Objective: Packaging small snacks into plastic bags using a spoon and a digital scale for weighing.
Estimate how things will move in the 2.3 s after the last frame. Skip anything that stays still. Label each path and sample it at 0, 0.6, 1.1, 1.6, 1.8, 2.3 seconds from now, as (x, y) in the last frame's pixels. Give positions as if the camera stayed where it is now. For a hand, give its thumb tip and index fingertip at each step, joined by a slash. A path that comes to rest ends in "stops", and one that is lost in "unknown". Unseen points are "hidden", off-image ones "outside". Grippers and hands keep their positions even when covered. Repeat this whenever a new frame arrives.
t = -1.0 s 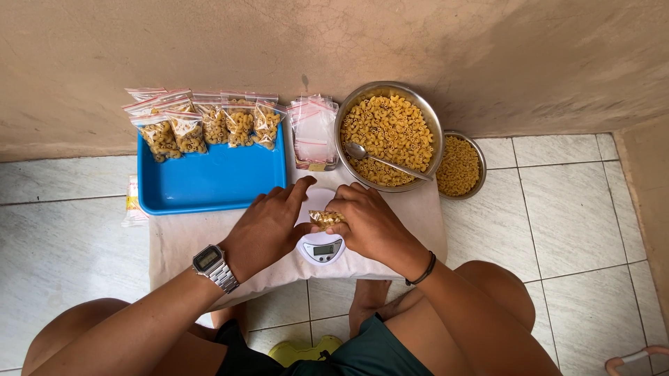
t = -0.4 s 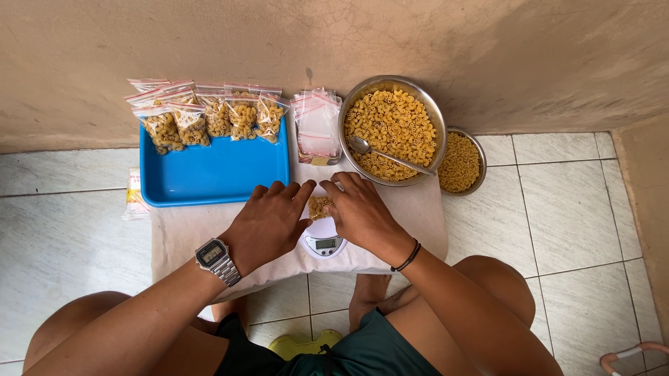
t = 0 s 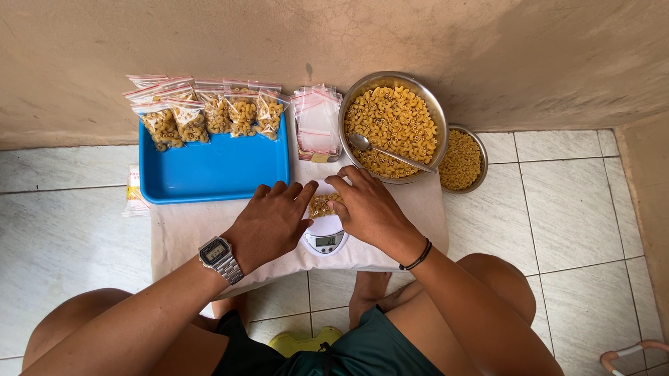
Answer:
small clear zip bag of yellow snacks: (324, 205) (332, 203) (342, 189) (332, 196) (331, 192) (331, 188)
left hand: (304, 221)/(312, 187) (317, 245)/(325, 221) (321, 228)/(332, 206) (332, 207)/(327, 213) (335, 207)/(324, 218) (325, 193)/(324, 210)
right hand: (336, 204)/(329, 182) (347, 201)/(339, 188) (363, 190)/(357, 192) (341, 200)/(337, 204) (330, 206)/(333, 207) (330, 201)/(332, 205)

